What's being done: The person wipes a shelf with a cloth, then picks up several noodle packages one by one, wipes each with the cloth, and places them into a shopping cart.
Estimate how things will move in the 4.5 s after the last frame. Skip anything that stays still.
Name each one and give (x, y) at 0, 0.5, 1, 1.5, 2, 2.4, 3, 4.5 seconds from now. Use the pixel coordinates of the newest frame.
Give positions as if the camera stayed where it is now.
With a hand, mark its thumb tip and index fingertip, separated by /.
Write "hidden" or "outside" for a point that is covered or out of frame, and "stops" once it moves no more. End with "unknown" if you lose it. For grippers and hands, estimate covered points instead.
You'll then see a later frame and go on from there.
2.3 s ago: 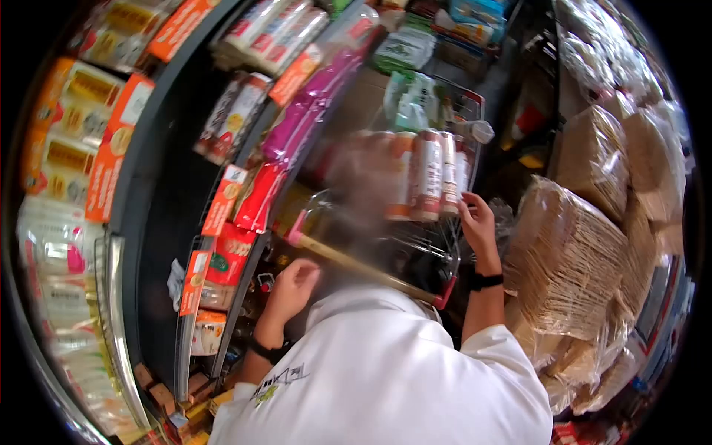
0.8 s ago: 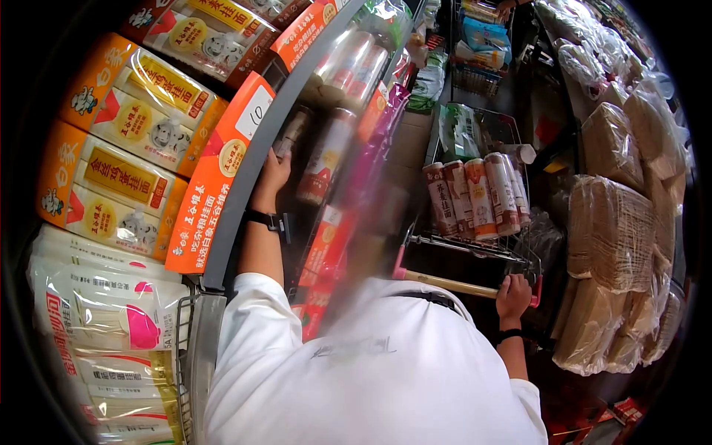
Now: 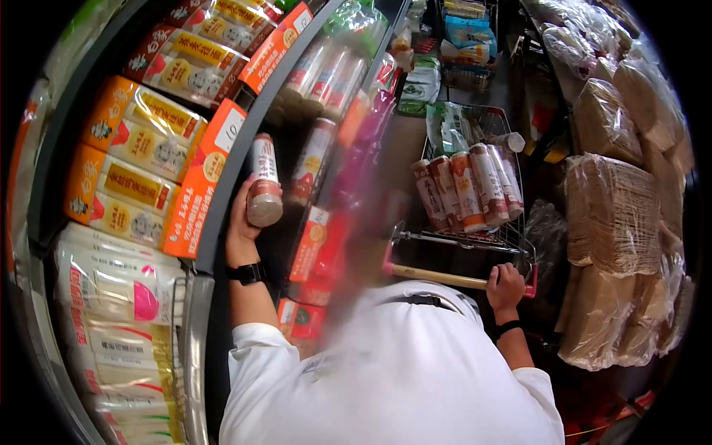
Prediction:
white and brown noodle roll: (264, 180) (348, 264) (372, 337) (407, 295) (350, 364) (357, 332) (418, 245) (484, 225)
left hand: (251, 177)/(270, 178) (327, 297)/(348, 269) (360, 362)/(383, 322) (414, 329)/(425, 302) (371, 380)/(373, 342) (370, 349)/(371, 309) (427, 281)/(374, 257) (473, 259)/(455, 223)
right hand: (496, 268)/(498, 272) (488, 294)/(492, 292) (491, 295)/(493, 290) (489, 293)/(492, 284) (488, 296)/(492, 290) (488, 293)/(495, 287) (492, 291)/(496, 285) (494, 290)/(498, 283)

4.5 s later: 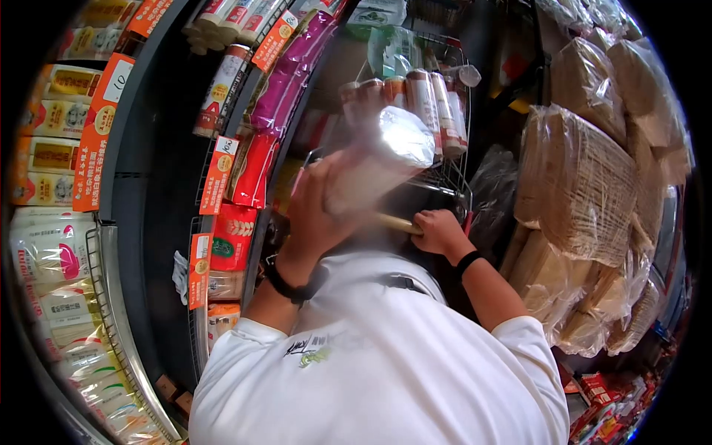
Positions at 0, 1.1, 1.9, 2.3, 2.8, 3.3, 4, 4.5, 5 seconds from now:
white and brown noodle roll: (378, 161) (351, 205) (330, 198) (357, 215) (346, 226) (356, 220) (394, 184) (390, 169) (462, 163)
light grey cloth: (180, 277) (180, 277) (180, 277) (180, 277) (180, 277) (180, 277) (180, 277) (181, 268) (190, 226)
left hand: (368, 201)/(338, 155) (320, 193)/(369, 184) (295, 196)/(338, 170) (363, 231)/(330, 205) (366, 252)/(322, 225) (352, 256)/(309, 211) (172, 261)/(161, 252) (182, 278)/(172, 268) (184, 248)/(183, 217)
right hand: (416, 235)/(421, 228) (418, 234)/(412, 213) (417, 233)/(414, 215) (415, 237)/(413, 219) (416, 238)/(414, 223) (385, 262)/(375, 215) (354, 215)/(375, 158) (346, 195)/(368, 146) (397, 215)/(417, 161)

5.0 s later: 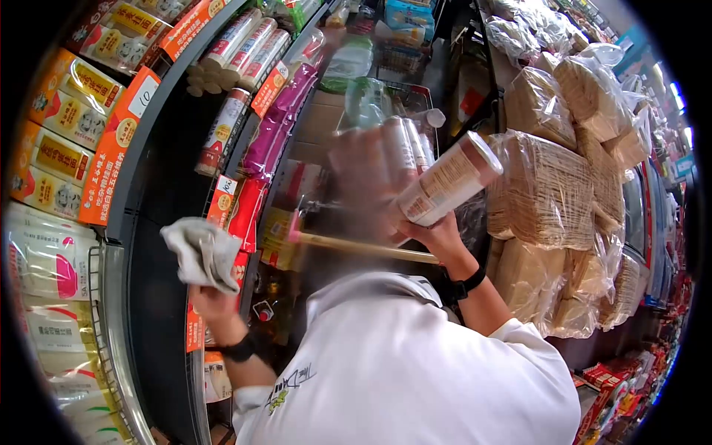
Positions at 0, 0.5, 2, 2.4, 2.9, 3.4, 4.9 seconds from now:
white and brown noodle roll: (447, 181) (448, 202) (469, 200) (398, 242) (439, 262) (495, 253) (454, 220)
light grey cloth: (204, 254) (429, 195) (362, 242) (373, 231) (388, 230) (386, 231) (422, 232)
left hand: (197, 275)/(195, 245) (424, 199)/(423, 155) (350, 251)/(349, 216) (365, 247)/(392, 229) (369, 237)/(395, 209) (376, 239)/(388, 205) (409, 246)/(423, 214)
right hand: (402, 228)/(411, 186) (422, 251)/(440, 207) (472, 231)/(446, 193) (433, 245)/(388, 223) (470, 265)/(429, 246) (515, 268)/(476, 244) (459, 228)/(440, 209)

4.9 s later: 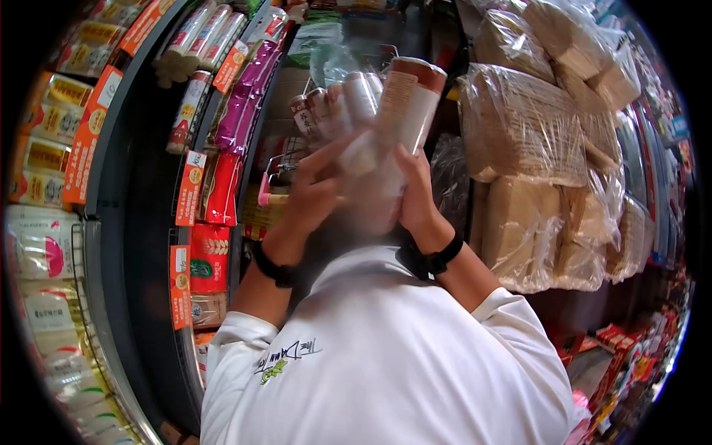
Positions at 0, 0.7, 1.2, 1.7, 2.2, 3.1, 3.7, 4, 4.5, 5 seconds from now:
white and brown noodle roll: (397, 139) (322, 171) (371, 197) (411, 109) (402, 132) (416, 152) (432, 104) (412, 87) (376, 69) (366, 71)
light grey cloth: (362, 156) (227, 168) (291, 209) (334, 193) (325, 209) (272, 202) (236, 232) (252, 225) (263, 232) (268, 213)
left hand: (352, 174)/(361, 138) (231, 184)/(230, 155) (271, 226)/(294, 203) (334, 190)/(331, 169) (323, 203)/(332, 182) (262, 205)/(267, 183) (229, 237)/(225, 221) (245, 229)/(240, 216) (258, 237)/(247, 222) (261, 221)/(253, 208)
right hand: (401, 144)/(383, 133) (301, 220)/(313, 170) (339, 230)/(338, 176) (391, 142)/(362, 107) (412, 118)/(346, 116) (405, 128)/(405, 125) (414, 70)/(413, 80) (402, 59)/(396, 69) (372, 63)/(374, 63) (360, 84)/(365, 90)

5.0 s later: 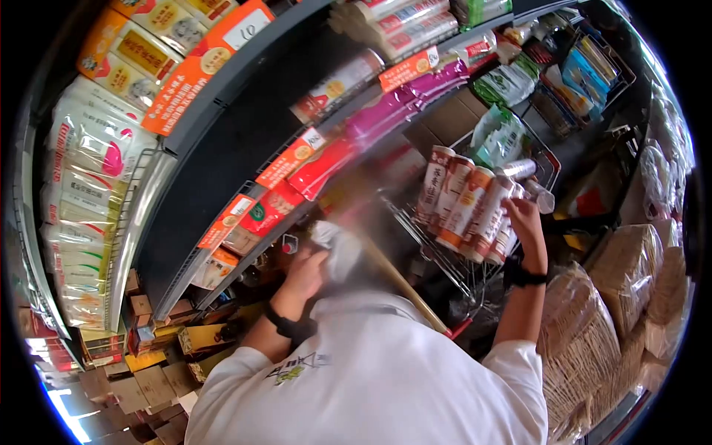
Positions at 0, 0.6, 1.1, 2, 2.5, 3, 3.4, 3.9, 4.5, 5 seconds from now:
white and brown noodle roll with yellow emblem: (338, 86) (338, 86) (347, 76) (286, 104) (342, 243) (363, 302) (392, 343) (387, 339) (374, 315) (391, 325)
light grey cloth: (337, 249) (392, 256) (413, 319) (417, 319) (431, 322) (454, 358) (447, 362) (417, 371) (409, 369) (447, 384)
left hand: (326, 251)/(329, 233) (376, 221)/(382, 193) (337, 92)/(325, 67) (275, 98)/(292, 104) (311, 226)/(348, 220) (382, 346)/(384, 315) (381, 348)/(386, 329) (395, 357)/(409, 329) (378, 348)/(398, 312) (356, 304)/(413, 315)
right hand: (504, 202)/(503, 207) (395, 263)/(405, 246) (415, 323)/(429, 316) (419, 322)/(430, 318) (437, 334)/(454, 318) (457, 366)/(476, 351) (448, 373)/(457, 353) (398, 388)/(399, 389) (408, 379)/(415, 367) (457, 396)/(467, 377)

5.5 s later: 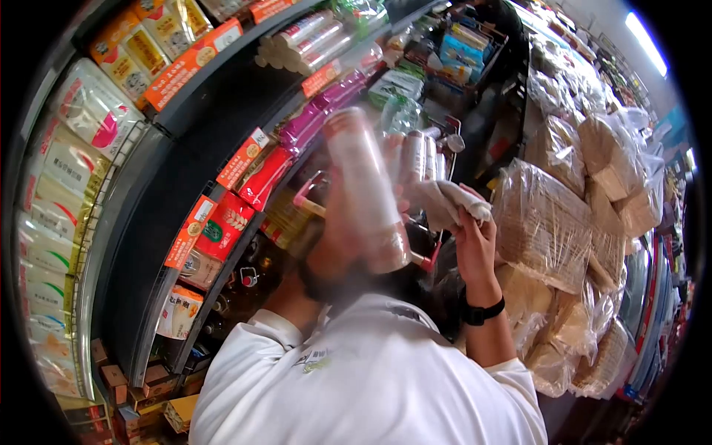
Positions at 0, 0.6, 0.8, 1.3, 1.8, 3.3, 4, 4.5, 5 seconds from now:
white and brown noodle roll with yellow emblem: (367, 189) (355, 201) (338, 191) (379, 225) (316, 217) (363, 135) (394, 115) (389, 119) (389, 119)
light grey cloth: (447, 204) (380, 186) (397, 257) (380, 178) (392, 262) (392, 281) (390, 303) (421, 251) (414, 203)
left hand: (323, 168)/(387, 160) (330, 197)/(366, 187) (306, 182)/(357, 175) (357, 203)/(399, 202) (275, 204)/(324, 188) (357, 124)/(371, 133) (392, 127)/(394, 119) (348, 107)/(365, 103) (383, 175)/(412, 180)
right hand: (465, 204)/(463, 186) (391, 226)/(379, 196) (411, 262)/(391, 241) (393, 174)/(366, 145) (408, 274)/(388, 249) (399, 285)/(398, 272) (394, 302)/(401, 298) (418, 253)/(421, 240) (419, 201)/(419, 190)

